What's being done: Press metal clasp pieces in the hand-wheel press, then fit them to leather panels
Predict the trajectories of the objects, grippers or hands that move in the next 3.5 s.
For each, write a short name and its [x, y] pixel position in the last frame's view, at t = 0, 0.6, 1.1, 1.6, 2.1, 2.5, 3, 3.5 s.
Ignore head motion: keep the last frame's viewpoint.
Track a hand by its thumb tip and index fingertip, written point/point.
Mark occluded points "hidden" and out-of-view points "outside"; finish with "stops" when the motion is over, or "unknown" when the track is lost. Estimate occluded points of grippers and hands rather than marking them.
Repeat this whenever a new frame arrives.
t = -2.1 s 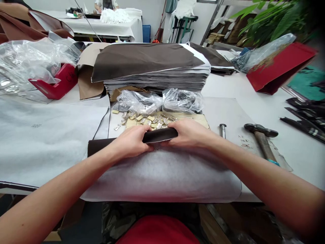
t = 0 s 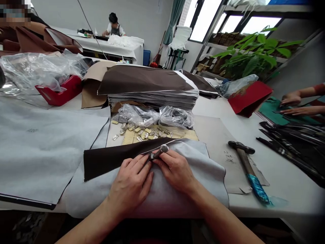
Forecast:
brown leather panel with grey backing: [150, 180] [152, 170] [153, 178] [153, 179] [154, 174] stops
large steel bolt: [159, 152] [151, 150] [170, 141] [164, 145] [170, 142] [169, 142] [165, 143] [170, 140]
left hand: [151, 171]/[156, 160] [150, 171]/[156, 162] [152, 172]/[157, 161] [152, 166]/[157, 157] [154, 154]/[155, 154] [155, 154]/[154, 156] [152, 157]/[154, 152] [149, 160]/[152, 153]
right hand: [157, 157]/[152, 156] [156, 160]/[157, 162] [164, 149]/[160, 149] [159, 155]/[159, 152] [160, 153]/[160, 149] stops

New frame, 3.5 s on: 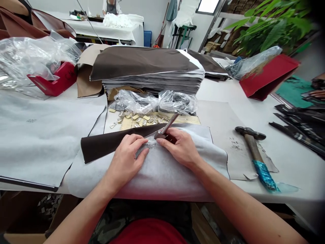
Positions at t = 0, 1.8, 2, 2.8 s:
brown leather panel with grey backing: [151, 163] [22, 132] outside outside
large steel bolt: [167, 126] [232, 139] [228, 135] [228, 138]
left hand: [147, 148]/[150, 141] outside [59, 64]/[64, 62] [149, 145]/[149, 143]
right hand: [158, 140]/[157, 135] [216, 144]/[219, 144] [215, 142]/[218, 141] [176, 141]/[167, 137]

